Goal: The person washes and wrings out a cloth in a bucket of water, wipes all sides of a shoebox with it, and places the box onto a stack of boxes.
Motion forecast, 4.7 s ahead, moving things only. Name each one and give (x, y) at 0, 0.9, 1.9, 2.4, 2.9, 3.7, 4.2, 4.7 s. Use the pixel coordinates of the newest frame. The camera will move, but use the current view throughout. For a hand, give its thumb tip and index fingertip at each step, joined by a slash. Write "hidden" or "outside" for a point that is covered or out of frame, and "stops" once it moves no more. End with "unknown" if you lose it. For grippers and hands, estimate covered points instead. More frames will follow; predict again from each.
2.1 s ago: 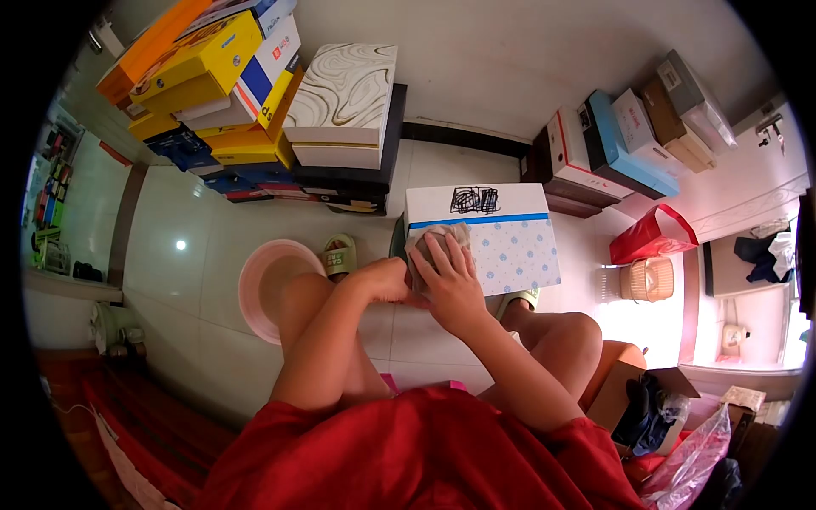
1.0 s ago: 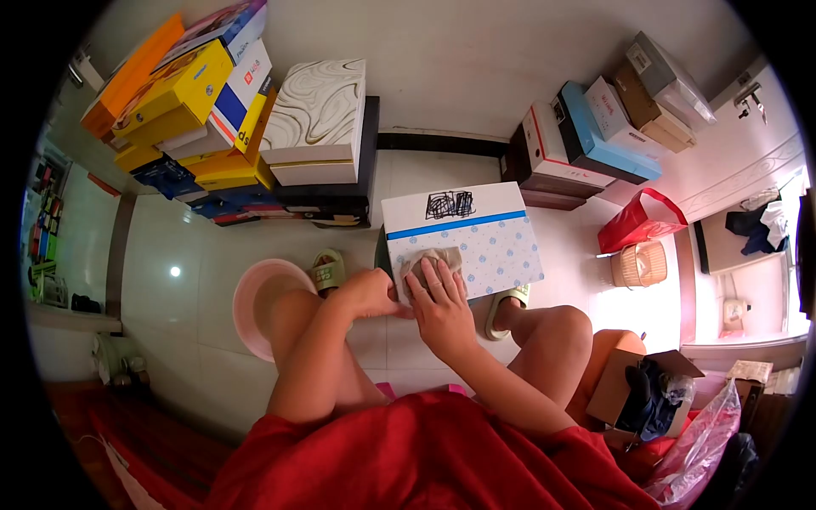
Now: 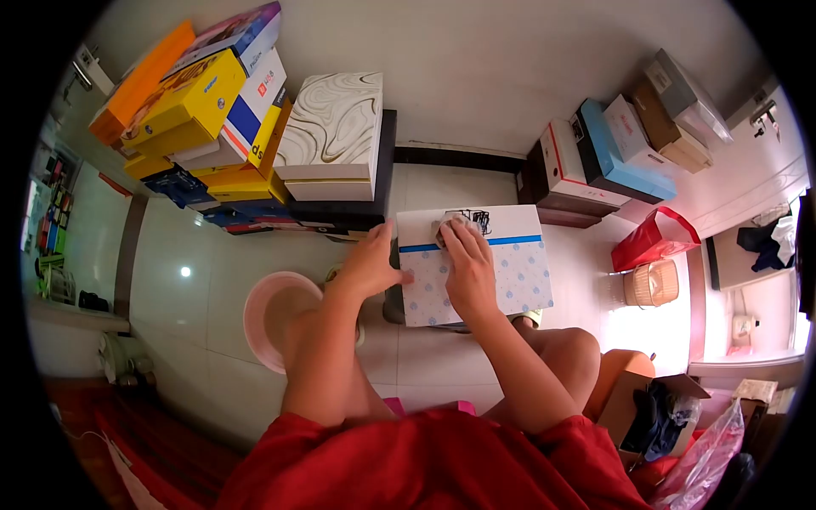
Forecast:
gray-beige cloth: (456, 232) (446, 215) (425, 230) (423, 224) (486, 222) (472, 222) (451, 255) (448, 291)
left hand: (408, 279)/(387, 219) (406, 291)/(395, 230) (406, 292)/(397, 239) (403, 291)/(395, 247) (405, 293)/(400, 241) (404, 292)/(401, 239) (407, 290)/(401, 246) (417, 315)/(413, 291)
right hand: (458, 257)/(447, 227) (431, 238)/(430, 210) (412, 263)/(409, 237) (404, 254)/(402, 228) (455, 242)/(469, 216) (435, 244)/(450, 215) (431, 287)/(433, 259) (427, 318)/(432, 312)

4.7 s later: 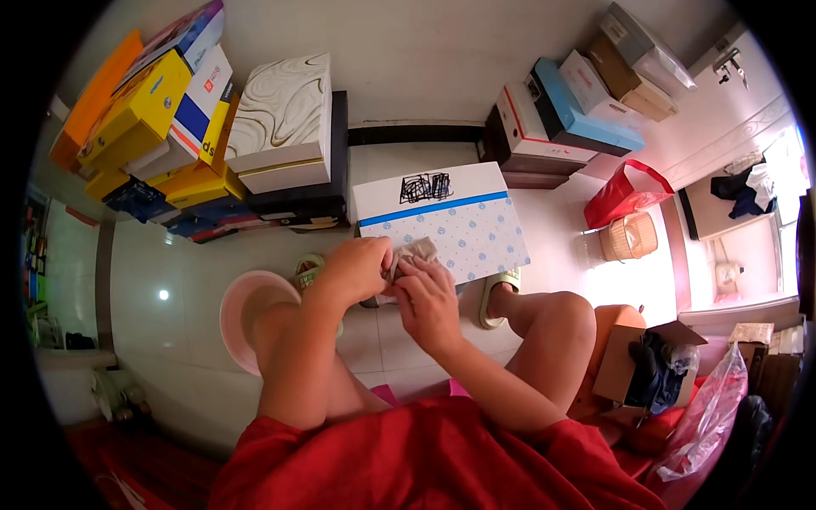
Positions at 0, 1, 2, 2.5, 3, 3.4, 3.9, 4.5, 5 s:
gray-beige cloth: (414, 259) (483, 259) (497, 271) (504, 253) (489, 240) (499, 220) (473, 216) (537, 200) (465, 181)
left hand: (387, 289)/(378, 264) (429, 297)/(417, 280) (445, 287)/(430, 275) (446, 288)/(430, 275) (444, 287)/(429, 275) (443, 287)/(429, 274) (443, 287)/(428, 274) (443, 275)/(427, 255) (435, 263)/(412, 194)
right hand: (397, 290)/(401, 283) (472, 288)/(470, 259) (482, 295)/(486, 269) (482, 272)/(493, 246) (467, 262)/(475, 235) (485, 238)/(491, 213) (461, 238)/(465, 208) (537, 218)/(538, 195) (466, 205)/(457, 174)

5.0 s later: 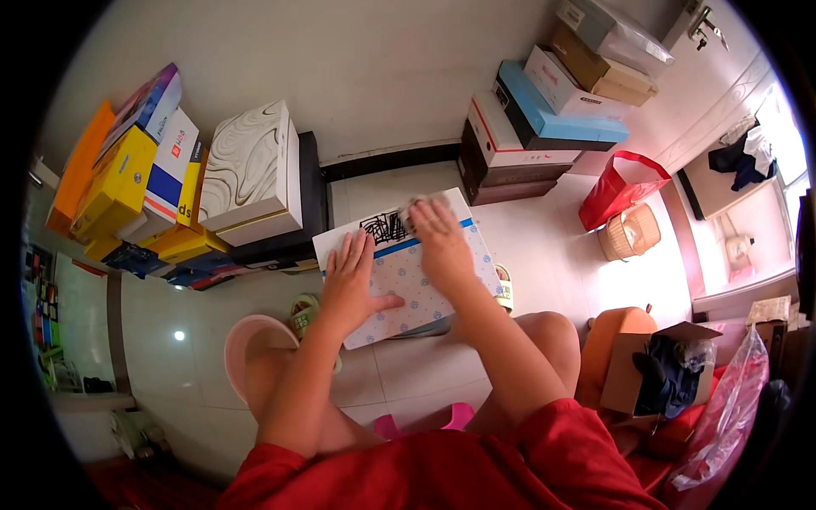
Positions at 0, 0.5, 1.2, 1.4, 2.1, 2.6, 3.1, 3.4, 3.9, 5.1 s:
white shoebox with blue dots and stripe: (407, 265) (408, 267) (406, 271) (404, 270) (391, 271) (400, 271) (398, 272) (405, 269) (410, 286) (387, 287)
gray-beige cloth: (423, 214) (498, 227) (439, 270) (449, 257) (452, 195) (364, 229) (475, 214) (491, 323) (429, 369) (458, 332)
left hand: (400, 304)/(368, 237) (399, 302)/(367, 238) (346, 272)/(338, 244) (362, 319)/(330, 245) (344, 318)/(308, 247) (338, 324)/(309, 250) (337, 324)/(311, 250) (314, 245)/(300, 227) (325, 253)/(342, 269) (332, 335)/(326, 318)
right hand: (429, 239)/(414, 209) (521, 213)/(502, 207) (439, 289)/(435, 256) (447, 286)/(431, 260) (461, 203)/(456, 184) (360, 261)/(348, 235) (484, 240)/(473, 212) (502, 326)/(497, 310) (432, 348)/(457, 318) (447, 333)/(455, 304)

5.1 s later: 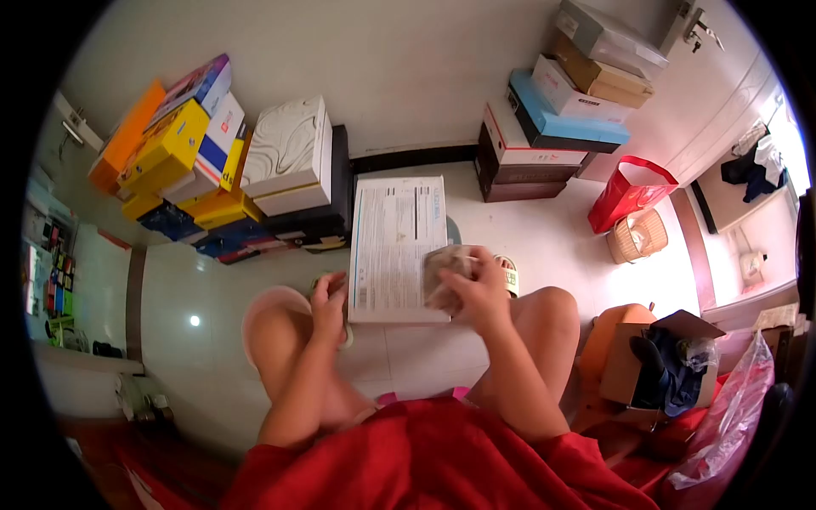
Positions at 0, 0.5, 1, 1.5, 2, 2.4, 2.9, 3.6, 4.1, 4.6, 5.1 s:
gray-beige cloth: (453, 274) (438, 302) (413, 309) (440, 315) (436, 300) (428, 296) (375, 286) (361, 299) (369, 302) (372, 280) (370, 255)
left hand: (347, 286)/(344, 274) (379, 326)/(346, 280) (372, 318)/(348, 283) (374, 323)/(347, 285) (373, 324)/(347, 284) (372, 321)/(347, 283) (366, 322)/(348, 288) (359, 318)/(346, 295) (361, 318)/(353, 298) (365, 320)/(351, 297) (370, 327)/(349, 290)
right hand: (443, 271)/(453, 252) (442, 318)/(430, 298) (396, 339)/(385, 309) (430, 338)/(416, 313) (437, 327)/(423, 298) (414, 329)/(403, 296) (358, 312)/(348, 288) (343, 336)/(339, 305) (339, 341)/(343, 302) (340, 319)/(348, 278) (341, 288)/(349, 250)

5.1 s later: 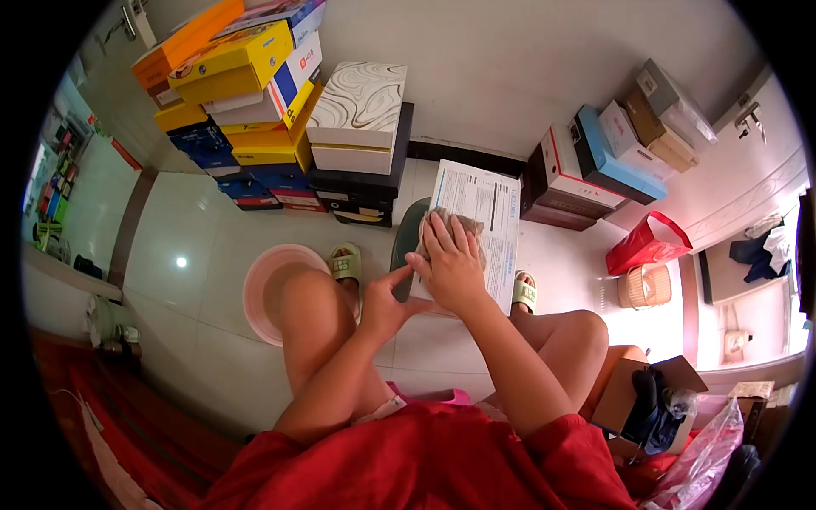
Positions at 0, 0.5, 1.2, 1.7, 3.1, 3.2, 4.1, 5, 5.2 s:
gray-beige cloth: (451, 235) (449, 281) (445, 288) (467, 267) (493, 270) (490, 273) (501, 252) (506, 247) (513, 240)
left hand: (430, 308)/(414, 265) (428, 299)/(414, 260) (420, 293)/(415, 263) (429, 299)/(416, 264) (427, 301)/(418, 266) (442, 303)/(441, 267) (470, 272)/(488, 240) (473, 276)/(480, 249) (474, 276)/(481, 250)
right hand: (411, 260)/(428, 224) (410, 319)/(424, 277) (412, 338)/(414, 298) (425, 297)/(445, 254) (466, 291)/(483, 258) (472, 300)/(486, 270) (497, 273)/(500, 254) (497, 271)/(508, 244) (500, 260)/(514, 232)

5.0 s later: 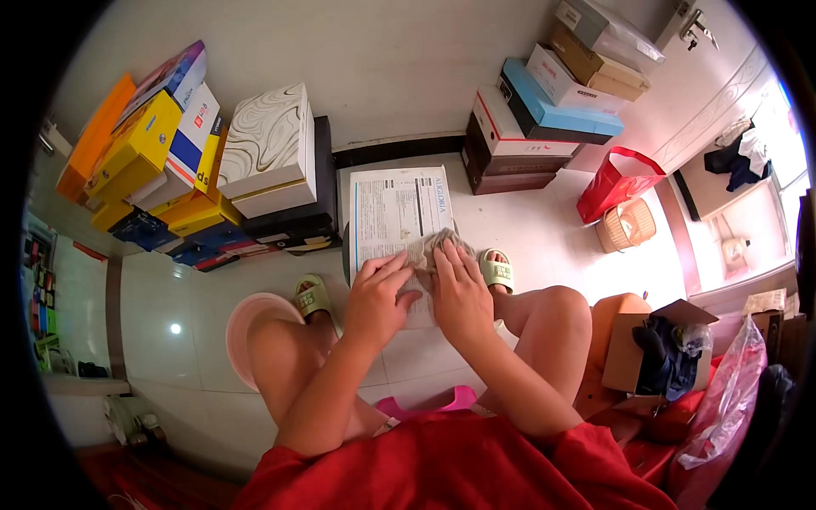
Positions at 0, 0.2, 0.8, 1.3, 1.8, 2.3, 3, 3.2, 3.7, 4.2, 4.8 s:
gray-beige cloth: (441, 254) (447, 244) (441, 254) (449, 247) (430, 217) (420, 247) (413, 241) (409, 228) (404, 233) (399, 246) (392, 244)
left hand: (413, 296)/(411, 267) (414, 295)/(413, 267) (415, 296)/(414, 268) (413, 296)/(413, 266) (406, 294)/(410, 273) (394, 285)/(394, 280) (390, 287)/(387, 282) (391, 288)/(388, 283) (390, 290)/(387, 285) (382, 285)/(373, 265) (367, 301)/(341, 241)
right hand: (439, 282)/(442, 251) (439, 269)/(445, 235) (431, 280)/(444, 255) (434, 276)/(442, 257) (423, 248)/(420, 215) (411, 274)/(409, 250) (401, 267)/(396, 233) (400, 261)/(395, 226) (397, 262)/(389, 227) (400, 279)/(380, 248) (395, 277)/(375, 248)

